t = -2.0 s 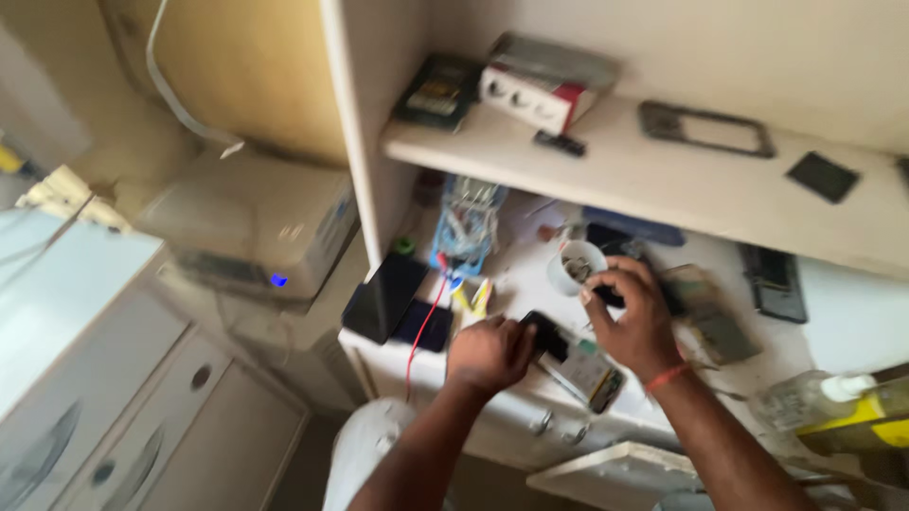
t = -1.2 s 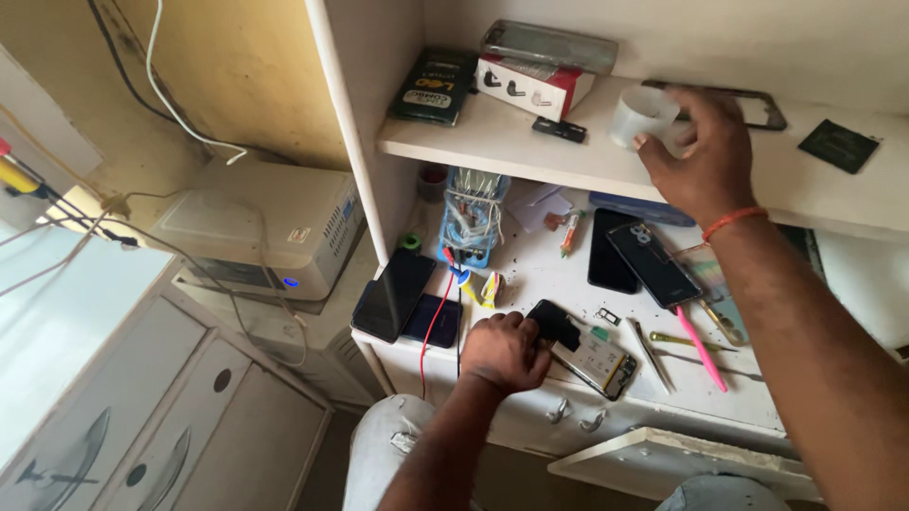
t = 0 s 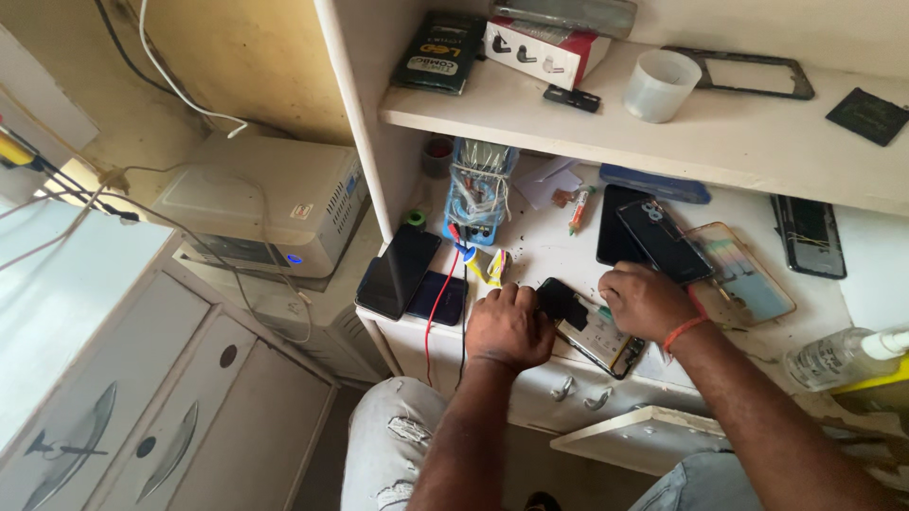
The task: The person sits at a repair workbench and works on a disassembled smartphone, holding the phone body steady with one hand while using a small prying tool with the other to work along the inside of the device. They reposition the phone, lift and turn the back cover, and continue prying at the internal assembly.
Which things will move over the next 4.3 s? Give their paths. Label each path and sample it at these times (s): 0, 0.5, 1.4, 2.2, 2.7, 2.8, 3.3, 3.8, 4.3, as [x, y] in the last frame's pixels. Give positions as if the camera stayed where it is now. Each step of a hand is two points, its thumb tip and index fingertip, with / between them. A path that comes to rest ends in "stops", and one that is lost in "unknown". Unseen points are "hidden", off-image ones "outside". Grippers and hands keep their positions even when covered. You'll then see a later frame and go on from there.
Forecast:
disassembled smartphone: [589, 328] [559, 362] [575, 374] [570, 365] [558, 348] [555, 345] [565, 359] stops
left hand: [543, 316]/[528, 306] [522, 344]/[510, 331] [552, 368]/[548, 350] [558, 382]/[545, 355] [551, 379]/[539, 348] [550, 378]/[541, 339] [552, 377]/[543, 335] [560, 379]/[551, 338] [567, 383]/[556, 342]
right hand: [590, 284]/[590, 286] [537, 321]/[541, 316] [574, 358]/[572, 348] [575, 348]/[578, 338] [566, 332]/[569, 324] [564, 330]/[568, 321] [562, 304]/[567, 303] [564, 316]/[567, 311] [571, 323]/[571, 318]

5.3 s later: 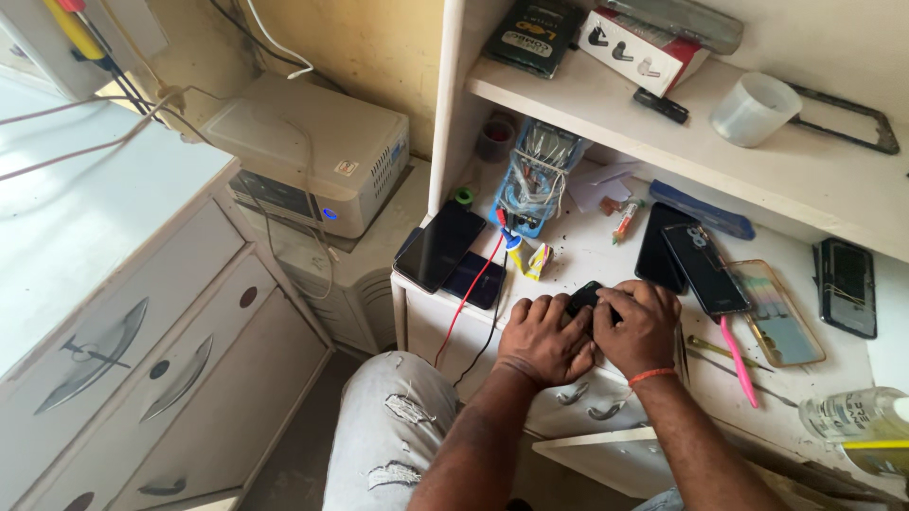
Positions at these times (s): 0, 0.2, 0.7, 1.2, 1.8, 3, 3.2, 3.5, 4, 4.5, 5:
disassembled smartphone: [591, 315] [597, 318] [601, 321] [612, 327] [614, 325] [604, 322] [610, 335] [620, 336] [614, 329] stops
left hand: [593, 347]/[587, 305] [596, 350]/[591, 308] [600, 356]/[596, 312] [604, 361]/[601, 317] [608, 359]/[604, 314] [599, 352]/[596, 309] [600, 349]/[596, 308] [601, 347]/[597, 305] [601, 341]/[597, 299] [603, 338]/[600, 296] [606, 335]/[601, 293]
right hand: [603, 303]/[599, 295] [615, 304]/[608, 293] [624, 315]/[606, 301] [634, 317]/[618, 301] [633, 316]/[615, 304] [614, 296]/[614, 286] [614, 296]/[615, 291] [613, 291]/[612, 289] [612, 286]/[613, 284] [605, 280]/[605, 278] [609, 286]/[605, 280]

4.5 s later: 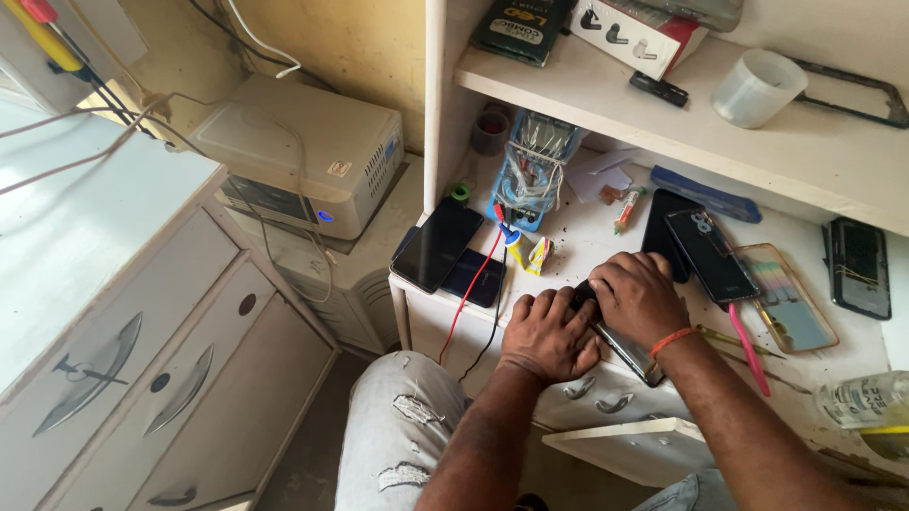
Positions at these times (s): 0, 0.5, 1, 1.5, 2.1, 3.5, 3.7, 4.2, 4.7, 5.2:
disassembled smartphone: [611, 334] [614, 330] [615, 325] [616, 323] [611, 321] [614, 313] [613, 311] [600, 304] [590, 293] [589, 295]
small yellow-green screwdriver: [733, 339] [733, 339] [733, 339] [733, 339] [733, 339] [710, 284] [729, 276] [641, 254] [626, 255] [624, 257]
left hand: [596, 343]/[591, 299] [599, 340]/[592, 297] [602, 337]/[596, 294] [601, 336]/[595, 293] [596, 331]/[590, 289] [581, 325]/[577, 284] stops
right hand: [596, 282]/[596, 280] [601, 288]/[596, 281] [608, 292]/[602, 282] [606, 289]/[600, 280] [599, 283]/[591, 274] [710, 282]/[715, 275] [730, 257]/[732, 255] [627, 233]/[696, 207] [612, 242]/[669, 203] [611, 244]/[666, 204]

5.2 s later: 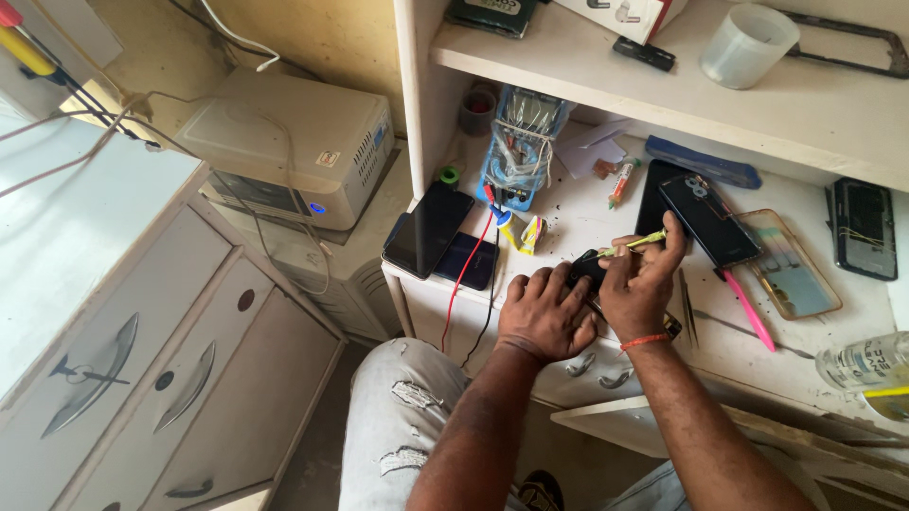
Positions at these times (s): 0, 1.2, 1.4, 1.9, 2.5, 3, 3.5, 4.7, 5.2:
disassembled smartphone: [598, 288] [628, 307] [637, 306] [645, 304] [646, 304] [645, 302] stops
small yellow-green screwdriver: [632, 244] [618, 228] [627, 224] [630, 227] [635, 232] [640, 227] [637, 223] [675, 254] [656, 250]
left hand: [593, 319]/[586, 276] [601, 321]/[594, 280] [607, 320]/[599, 280] [613, 319]/[605, 277] [614, 318]/[607, 277] [614, 317]/[607, 276] [614, 312]/[607, 270] [612, 315]/[595, 278] [608, 315]/[593, 284]
right hand: [619, 236]/[676, 191] [586, 232]/[609, 204] [589, 221]/[618, 206] [601, 234]/[613, 215] [607, 239]/[618, 220] [605, 234]/[625, 215] [606, 229]/[626, 209] [647, 250]/[659, 255] [635, 250]/[644, 248]

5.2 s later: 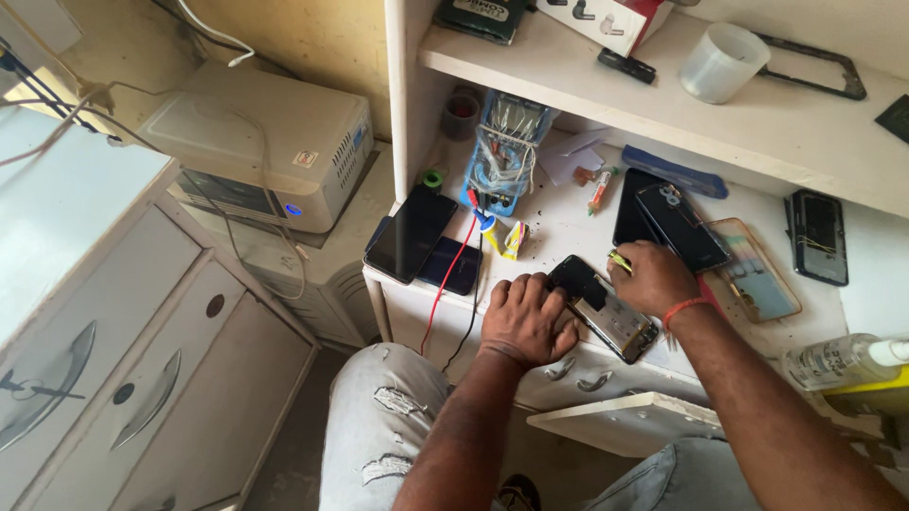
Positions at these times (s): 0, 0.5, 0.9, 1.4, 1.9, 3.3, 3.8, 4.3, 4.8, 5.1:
small yellow-green screwdriver: [619, 261] [611, 282] [615, 278] [624, 286] [633, 282] [632, 262] [625, 255] [618, 248] [629, 248] [596, 243]
left hand: [573, 325]/[558, 294] [578, 327]/[560, 293] [579, 326]/[566, 290] [578, 327]/[568, 293] [581, 325]/[574, 285] [580, 322]/[573, 282] [582, 322]/[577, 282] stops
right hand: [600, 260]/[608, 258] [595, 279]/[599, 275] [601, 275]/[605, 271] [609, 283]/[615, 278] [613, 278]/[619, 273] [612, 256]/[614, 250] [603, 293]/[603, 278] [602, 246]/[603, 238] [605, 241]/[606, 236] [592, 241]/[588, 236]

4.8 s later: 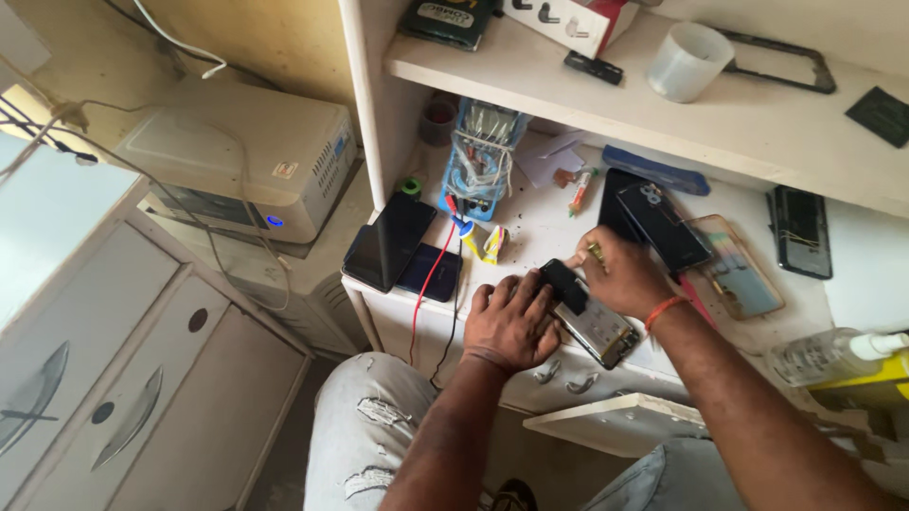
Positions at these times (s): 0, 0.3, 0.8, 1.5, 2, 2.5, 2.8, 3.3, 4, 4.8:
small yellow-green screwdriver: [595, 255] [563, 251] [553, 249] [557, 254] [566, 254] [566, 265] [564, 272] stops
right hand: [570, 249]/[572, 243] [559, 249]/[555, 244] [552, 246]/[545, 242] [564, 255]/[546, 245] [559, 255]/[543, 243] [556, 264]/[539, 247] [557, 270]/[539, 249] stops

